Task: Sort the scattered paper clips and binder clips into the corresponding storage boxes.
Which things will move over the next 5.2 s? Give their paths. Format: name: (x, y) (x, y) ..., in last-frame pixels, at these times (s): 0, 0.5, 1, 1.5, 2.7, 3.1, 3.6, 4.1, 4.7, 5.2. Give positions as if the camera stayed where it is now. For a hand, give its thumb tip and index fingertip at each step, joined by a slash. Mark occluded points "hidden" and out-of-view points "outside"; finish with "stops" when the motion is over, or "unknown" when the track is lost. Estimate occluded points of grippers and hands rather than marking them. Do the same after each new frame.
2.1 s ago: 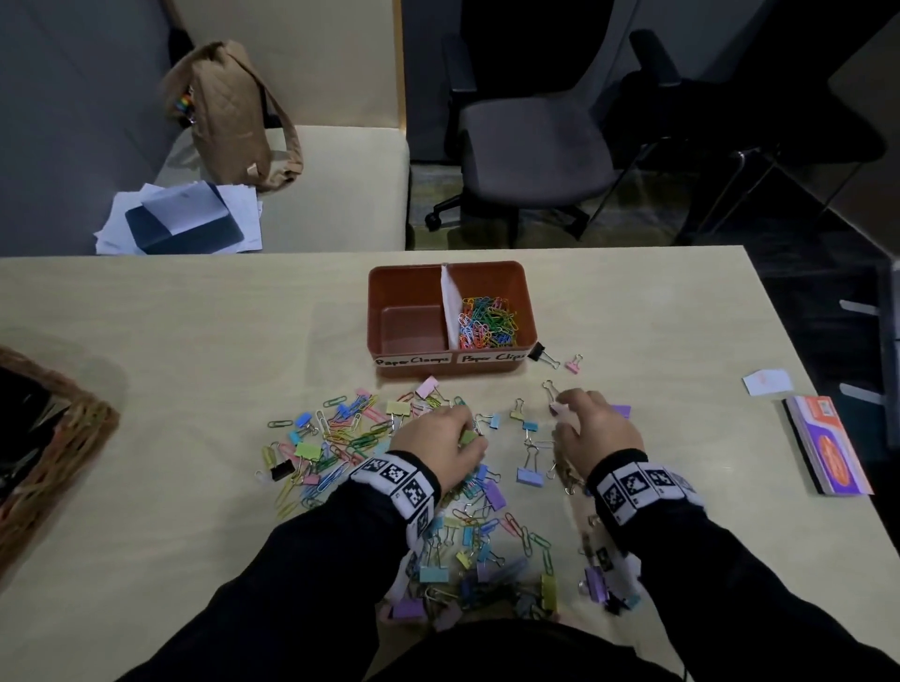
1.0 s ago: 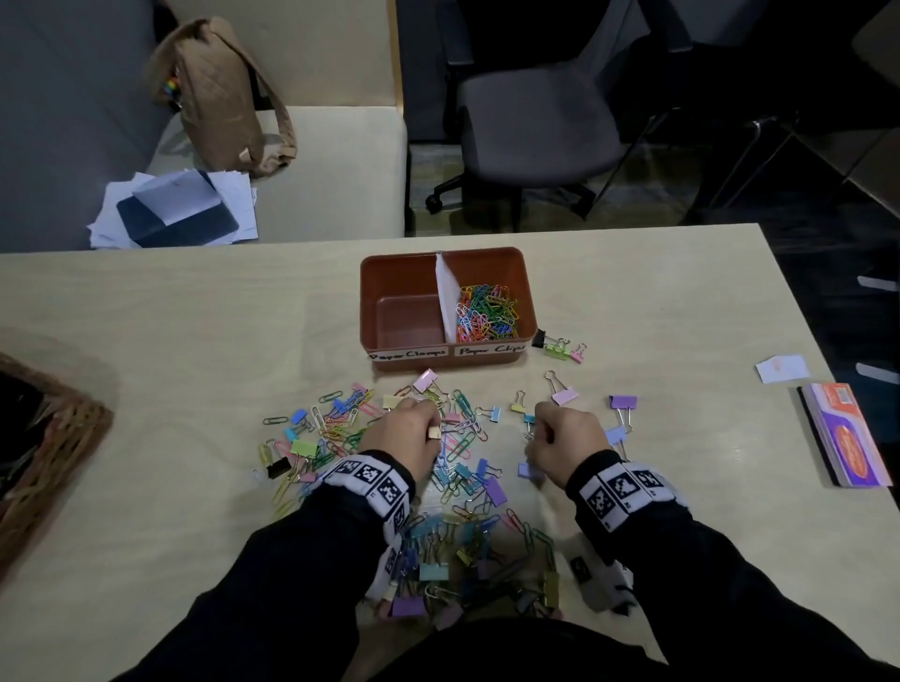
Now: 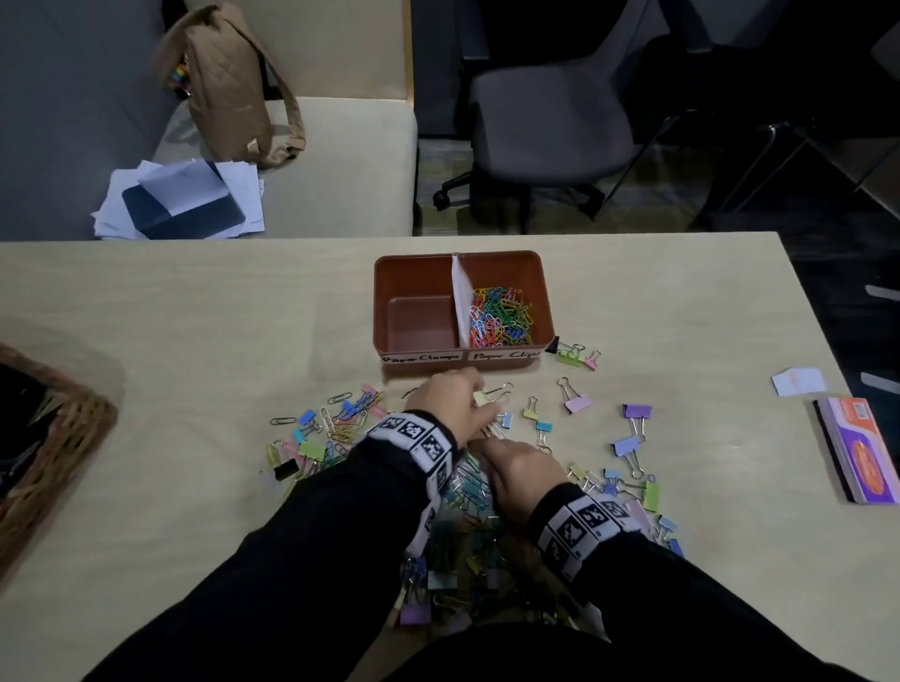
pale yellow binder clip: (482, 398) (526, 389) stops
small bunch of colored paper clips: hidden hidden hidden hidden (517, 480) (548, 325) (512, 305) hidden hidden hidden
few colored paper clips: hidden hidden hidden hidden hidden hidden hidden (448, 459) (486, 346) hidden
left hand: (502, 399)/(482, 382) (461, 459)/(462, 442) (464, 456)/(461, 451) (459, 466)/(456, 455) (536, 414)/(523, 396) (452, 448)/(454, 436) (467, 486)/(465, 466) (447, 449)/(457, 450) (483, 325)/(490, 328) (450, 402)/(461, 396)
right hand: (487, 463)/(467, 445) (494, 449)/(476, 422) (498, 445)/(468, 420) (474, 482)/(486, 448) (531, 474)/(520, 478) (557, 306)/(548, 312) (525, 295)/(509, 280) (484, 512)/(476, 483) (495, 526)/(491, 488) (503, 521)/(491, 495)

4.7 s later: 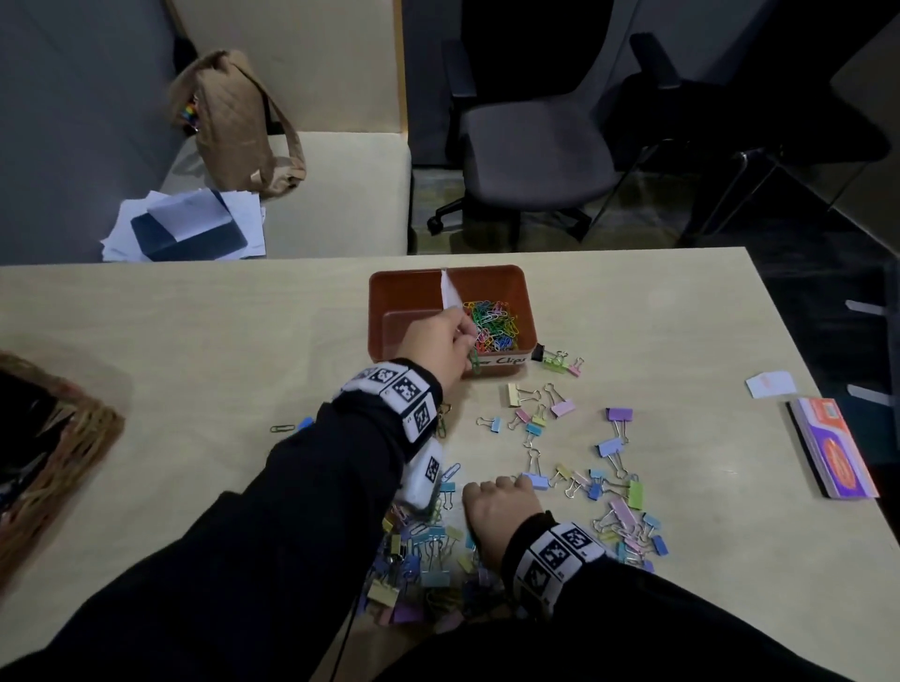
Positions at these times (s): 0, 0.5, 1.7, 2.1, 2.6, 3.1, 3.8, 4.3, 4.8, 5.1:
bunch of yellow and green paper clips: hidden hidden hidden hidden hidden hidden hidden (385, 453) (410, 454) (440, 408)
left hand: (469, 332)/(476, 335) (440, 405)/(450, 399) (428, 465)/(447, 457) (424, 461)/(435, 455) (403, 456)/(432, 449) (412, 460)/(422, 457) (400, 434)/(411, 448) (404, 440)/(392, 440) (414, 454)/(404, 461) (440, 414)/(448, 417)
right hand: (486, 527)/(481, 491) (493, 521)/(481, 497) (510, 306)/(506, 295) (475, 459)/(453, 446) (468, 490)/(458, 468) (500, 450)/(479, 451) (467, 456)/(446, 441) (439, 486)/(459, 447) (465, 466)/(460, 464) (479, 418)/(463, 415)

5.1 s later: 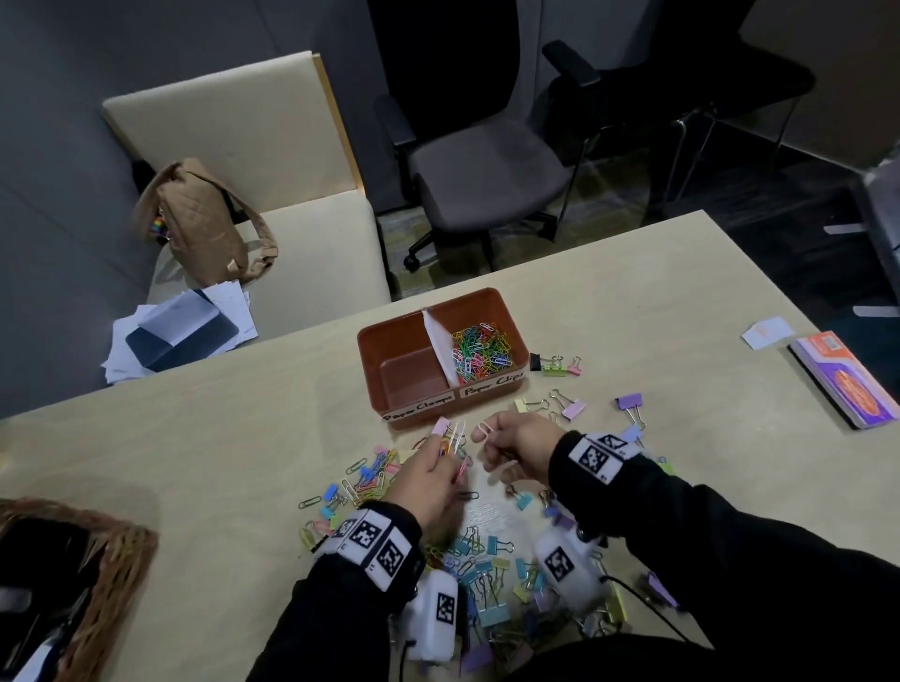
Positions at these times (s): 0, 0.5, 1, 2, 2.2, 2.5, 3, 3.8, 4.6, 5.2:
bunch of yellow and green paper clips: (453, 443) (463, 336) hidden hidden hidden hidden hidden hidden hidden hidden
few pale paper clips: (487, 429) (486, 332) hidden hidden hidden hidden hidden hidden hidden hidden
few blue paper clips: hidden hidden hidden hidden hidden (458, 547) (457, 495) (457, 403) hidden hidden
left hand: (454, 448)/(463, 449) (455, 356)/(467, 348) (432, 472)/(445, 466) (451, 540)/(453, 531) (448, 536)/(451, 530) (449, 545)/(453, 531) (450, 539)/(450, 524) (461, 406)/(462, 409) (424, 477)/(435, 465) (425, 499)/(422, 489)
right hand: (493, 442)/(477, 444) (504, 320)/(488, 323) (485, 509)/(475, 497) (489, 518)/(466, 515) (488, 532)/(461, 529) (485, 522)/(476, 516) (510, 521)/(480, 511) (493, 397)/(486, 385) (489, 470)/(466, 467) (494, 468)/(462, 427)

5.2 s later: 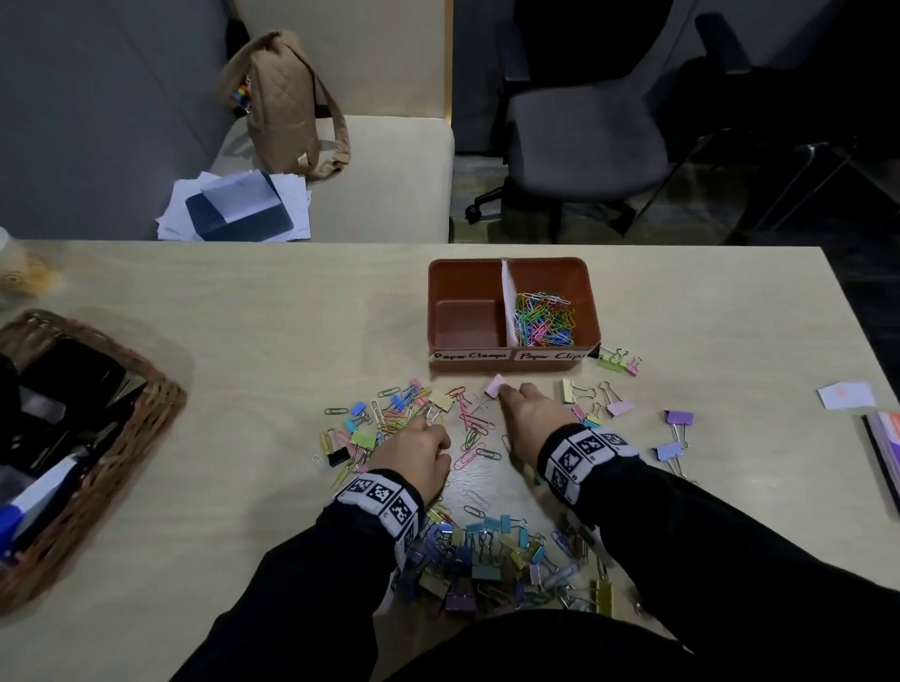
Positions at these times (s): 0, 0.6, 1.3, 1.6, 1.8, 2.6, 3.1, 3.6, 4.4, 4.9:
pink binder clip: (495, 385) (514, 412) (554, 406) stops
few green and yellow paper clips: hidden hidden hidden hidden hidden (496, 457) (500, 476) (576, 328) hidden hidden
left hand: (450, 445)/(448, 434) (469, 433)/(476, 404) (465, 415)/(462, 418) (445, 409)/(445, 416) (454, 443)/(460, 443) (488, 485)/(489, 448) (472, 469)/(483, 467) (524, 362)/(529, 362) (484, 415)/(491, 412) (464, 474)/(462, 469)
right hand: (523, 437)/(502, 388) (505, 417)/(509, 405) (526, 440)/(514, 431) (511, 433)/(479, 398) (506, 452)/(471, 421) (495, 494)/(492, 450) (514, 470)/(501, 469) (564, 338)/(575, 330) (535, 446)/(529, 442) (524, 489)/(491, 463)

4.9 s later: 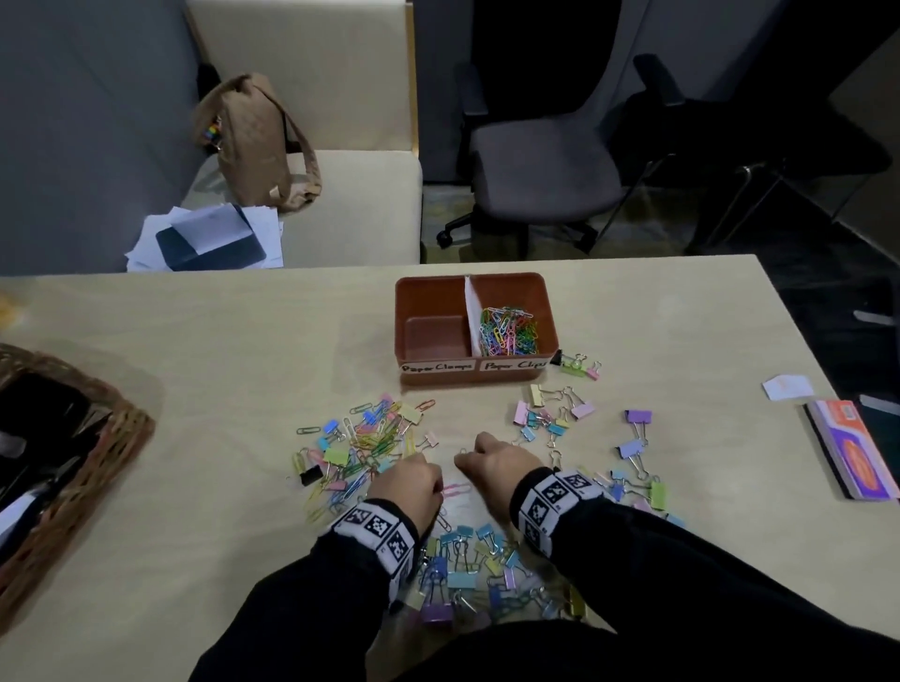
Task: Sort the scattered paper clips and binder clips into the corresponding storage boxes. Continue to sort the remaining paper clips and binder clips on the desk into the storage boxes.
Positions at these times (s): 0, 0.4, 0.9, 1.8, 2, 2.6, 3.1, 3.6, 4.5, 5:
pink paper clips: (454, 489) (453, 490) (422, 473) (432, 418) (434, 405) hidden hidden hidden hidden hidden
left hand: (438, 482)/(436, 478) (422, 487)/(435, 488) (413, 468)/(409, 480) (375, 466)/(385, 479) (432, 405)/(447, 406) (423, 391)/(440, 385) (365, 439)/(362, 400) (364, 429)/(372, 418) (356, 452)/(366, 435) (331, 443)/(350, 445)
right hand: (497, 494)/(464, 470) (502, 488)/(488, 454) (484, 475)/(467, 477) (436, 483)/(449, 485) (498, 386)/(498, 402) (481, 341)/(465, 330) (413, 459)/(385, 434) (398, 436)/(388, 411) (405, 451)/(397, 430) (426, 430)/(404, 434)

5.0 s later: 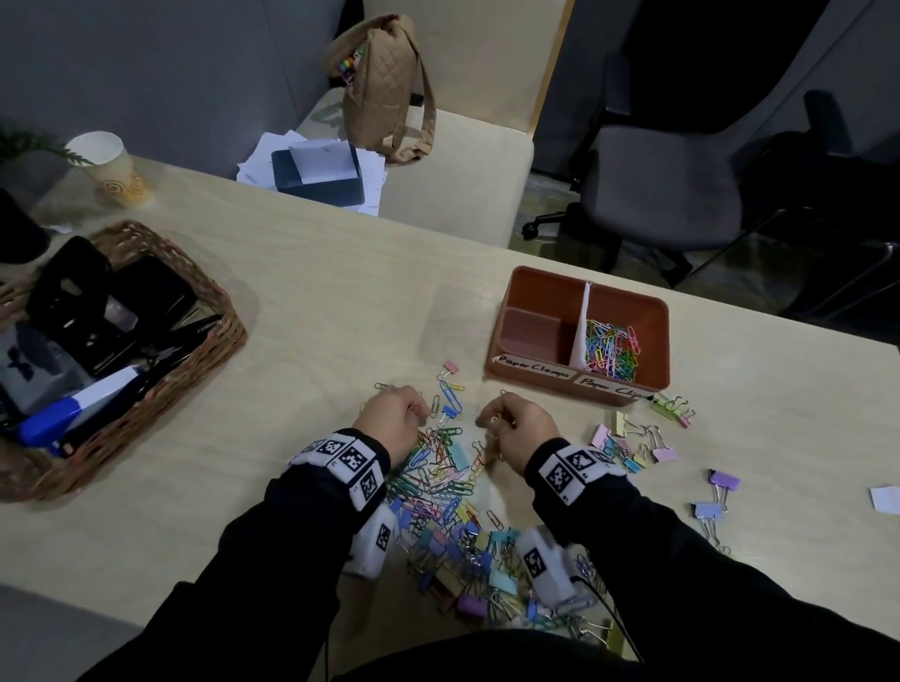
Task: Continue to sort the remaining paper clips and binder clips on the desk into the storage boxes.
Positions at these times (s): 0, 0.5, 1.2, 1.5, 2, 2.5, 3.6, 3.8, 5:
bunch of mixed paper clips: hidden hidden hidden hidden (464, 424) (596, 368) hidden hidden hidden
bunch of green paper clips: hidden hidden hidden (457, 448) (531, 432) (637, 381) hidden hidden hidden
left hand: (407, 409)/(425, 417) (427, 445)/(424, 421) (412, 432)/(416, 450) (407, 433)/(417, 451) (458, 419)/(460, 445) (596, 356)/(595, 387) (507, 406)/(522, 406) (414, 400)/(427, 399) (343, 400)/(365, 405)
right hand: (501, 426)/(481, 423) (477, 472)/(469, 445) (455, 482)/(437, 465) (464, 492)/(452, 476) (530, 429)/(528, 446) (634, 380)/(632, 390) (577, 405)/(575, 395) (513, 422)/(506, 421) (484, 441)/(476, 402)

